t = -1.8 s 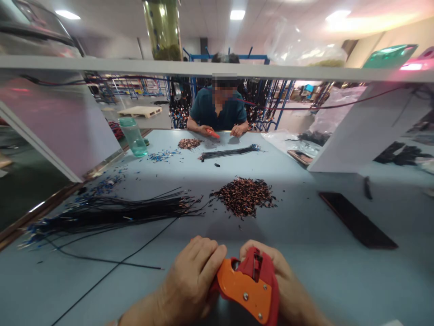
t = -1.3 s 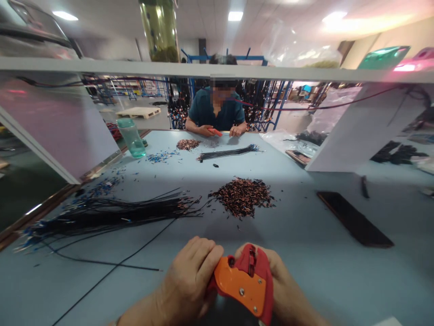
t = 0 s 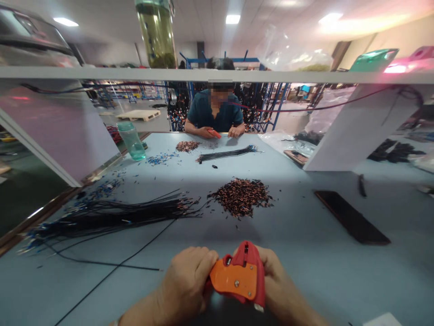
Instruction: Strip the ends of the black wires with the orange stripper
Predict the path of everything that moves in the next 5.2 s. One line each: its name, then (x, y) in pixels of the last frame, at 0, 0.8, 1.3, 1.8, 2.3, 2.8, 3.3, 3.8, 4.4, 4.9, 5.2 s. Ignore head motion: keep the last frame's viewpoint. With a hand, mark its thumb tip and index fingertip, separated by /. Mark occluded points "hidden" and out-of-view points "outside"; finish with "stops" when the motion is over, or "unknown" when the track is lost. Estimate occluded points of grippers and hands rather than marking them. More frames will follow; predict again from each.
orange and red wire stripper: (233, 278) (206, 238) (217, 248) (219, 254) (217, 253) (218, 258) stops
black wire: hidden (243, 240) (246, 229) (246, 233) (247, 234) (249, 238) (249, 238) (249, 240) (252, 242) stops
left hand: (217, 273)/(220, 269) (217, 266)/(218, 256) (212, 281)/(228, 269) (216, 299)/(231, 280) (215, 299)/(230, 280) (219, 311)/(228, 289) (223, 309)/(225, 292) stops
right hand: (230, 273)/(240, 280) (244, 241)/(242, 247) (253, 232)/(250, 235) (254, 235)/(249, 239) (256, 236)/(251, 243) (256, 240)/(253, 251) (258, 241)/(253, 250) (258, 241)/(255, 252) (260, 242)/(256, 255) (261, 243)/(258, 256) (260, 245)/(260, 258)

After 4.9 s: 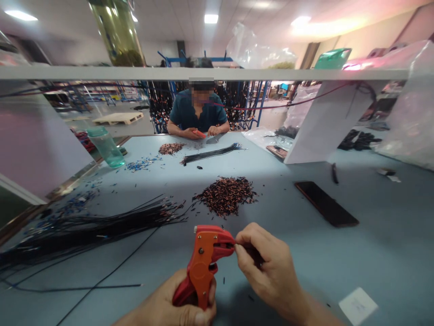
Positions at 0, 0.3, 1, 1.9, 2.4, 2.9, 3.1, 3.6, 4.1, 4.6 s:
orange and red wire stripper: (200, 269) (201, 269) (199, 269) (199, 268) (185, 242) (191, 251) (195, 257) (219, 280) stops
black wire: (233, 243) (234, 243) (233, 244) (234, 244) (231, 237) (225, 239) (225, 239) (216, 255) hidden hidden
left hand: (208, 321)/(207, 304) (208, 320)/(209, 303) (208, 319)/(205, 308) (210, 313)/(197, 310) (195, 267)/(199, 261) (204, 292)/(208, 272) (204, 286)/(205, 277) (201, 281)/(209, 262) (200, 282)/(210, 263) (200, 278)/(206, 269)
right hand: (242, 244)/(240, 257) (241, 246)/(241, 259) (240, 245)/(241, 259) (238, 246)/(236, 257) (238, 237)/(236, 247) (230, 244)/(225, 243) (228, 242)/(230, 253) (221, 261)/(232, 274) (218, 272)/(224, 286) (218, 276)/(224, 287)

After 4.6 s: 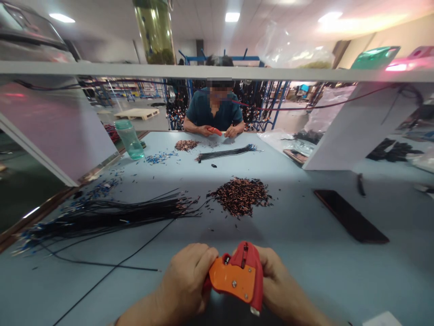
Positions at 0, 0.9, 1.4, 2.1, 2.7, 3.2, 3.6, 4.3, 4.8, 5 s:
orange and red wire stripper: (231, 277) (214, 249) (212, 245) (217, 256) (215, 256) (214, 257) (215, 257) (213, 254) (202, 239) (209, 248)
black wire: hidden (231, 259) (244, 240) (245, 236) (248, 237) (247, 238) (247, 239) (244, 235) (243, 236) (240, 242)
left hand: (214, 271)/(220, 263) (216, 269)/(215, 265) (211, 282)/(224, 269) (215, 307)/(228, 288) (219, 308)/(222, 293) (221, 302)/(219, 293) (223, 295)/(215, 292) (222, 286)/(215, 283) (217, 271)/(219, 259) (217, 275)/(218, 265)
right hand: (233, 271)/(239, 283) (233, 260)/(237, 273) (252, 239)/(243, 244) (253, 239)/(249, 246) (255, 240)/(251, 249) (253, 241)/(250, 250) (252, 240)/(250, 250) (251, 237)/(249, 246) (250, 238)/(249, 247) (244, 244)/(246, 255)

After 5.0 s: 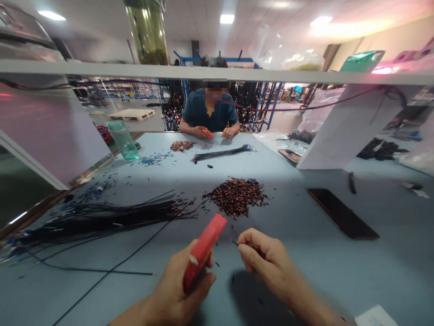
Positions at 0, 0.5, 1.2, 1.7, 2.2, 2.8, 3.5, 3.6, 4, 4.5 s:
orange and red wire stripper: (204, 250) (230, 282) (230, 281) (228, 278) (204, 247) (204, 244) (209, 256) (210, 258) stops
black wire: (236, 243) hidden hidden hidden (235, 248) (242, 234) (242, 235) (242, 237) (240, 239) (243, 241)
left hand: (212, 277)/(213, 267) (210, 274)/(218, 261) (207, 276)/(218, 265) (208, 275)/(212, 277) (210, 271)/(209, 267) (200, 279)/(218, 269) (209, 303)/(224, 284) (209, 305)/(224, 286) (209, 307)/(225, 287) (213, 307)/(224, 289)
right hand: (239, 245)/(242, 256) (231, 271)/(241, 276) (230, 275)/(239, 280) (231, 278)/(231, 286) (235, 250)/(235, 255) (245, 238)/(240, 238) (248, 238)/(243, 243) (249, 239)/(243, 243) (245, 242)/(242, 248) (248, 244)/(242, 250)

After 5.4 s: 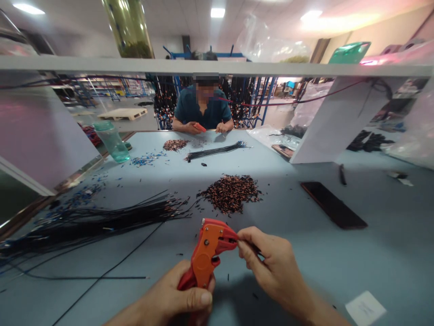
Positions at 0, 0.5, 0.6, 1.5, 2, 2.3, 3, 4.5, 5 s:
orange and red wire stripper: (203, 260) (202, 257) (201, 258) (185, 234) (191, 239) (185, 237) (215, 265) (223, 287) (223, 282)
black wire: (237, 239) (237, 239) (236, 239) (237, 229) (233, 235) (232, 241) hidden hidden hidden
left hand: (213, 296)/(205, 300) (212, 292)/(201, 296) (212, 295)/(202, 295) (194, 261)/(200, 257) (204, 273)/(207, 258) (199, 265)/(202, 255) (203, 270)/(206, 250) (198, 272)/(207, 267) (199, 275)/(205, 280)
right hand: (241, 242)/(238, 252) (242, 240)/(237, 250) (240, 239)/(236, 248) (243, 232)/(241, 241) (239, 238)/(237, 247) (236, 241)/(235, 251) (230, 247)/(231, 258) (223, 276)/(231, 280) (220, 279)/(228, 283)

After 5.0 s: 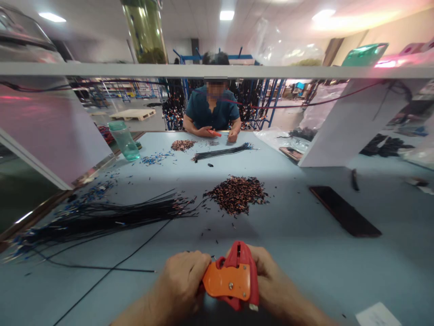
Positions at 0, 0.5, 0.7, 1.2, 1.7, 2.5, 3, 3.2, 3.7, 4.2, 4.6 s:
orange and red wire stripper: (229, 280) (207, 247) (185, 224) (184, 225) (199, 237) (209, 252) (212, 255) (212, 255) (212, 257) stops
black wire: hidden (230, 251) (238, 240) (241, 239) (242, 237) (246, 233) (239, 234) (238, 235) (239, 236) (241, 239) (241, 239)
left hand: (205, 272)/(211, 277) (204, 259)/(207, 251) (198, 244)/(198, 239) (201, 248)/(201, 236) (207, 272)/(212, 254) (212, 299)/(220, 279) (212, 304)/(221, 284) (211, 304)/(221, 285) (211, 308)/(221, 288) (217, 302)/(215, 295) (221, 294)/(210, 296)
right hand: (226, 277)/(234, 282) (231, 252)/(232, 260) (240, 243)/(236, 244) (245, 240)/(240, 244) (247, 234)/(241, 241) (248, 234)/(244, 241) (243, 239)/(239, 243) (245, 239)/(238, 243) (246, 239)/(239, 244) (246, 240)/(239, 246) (246, 240)/(240, 248)

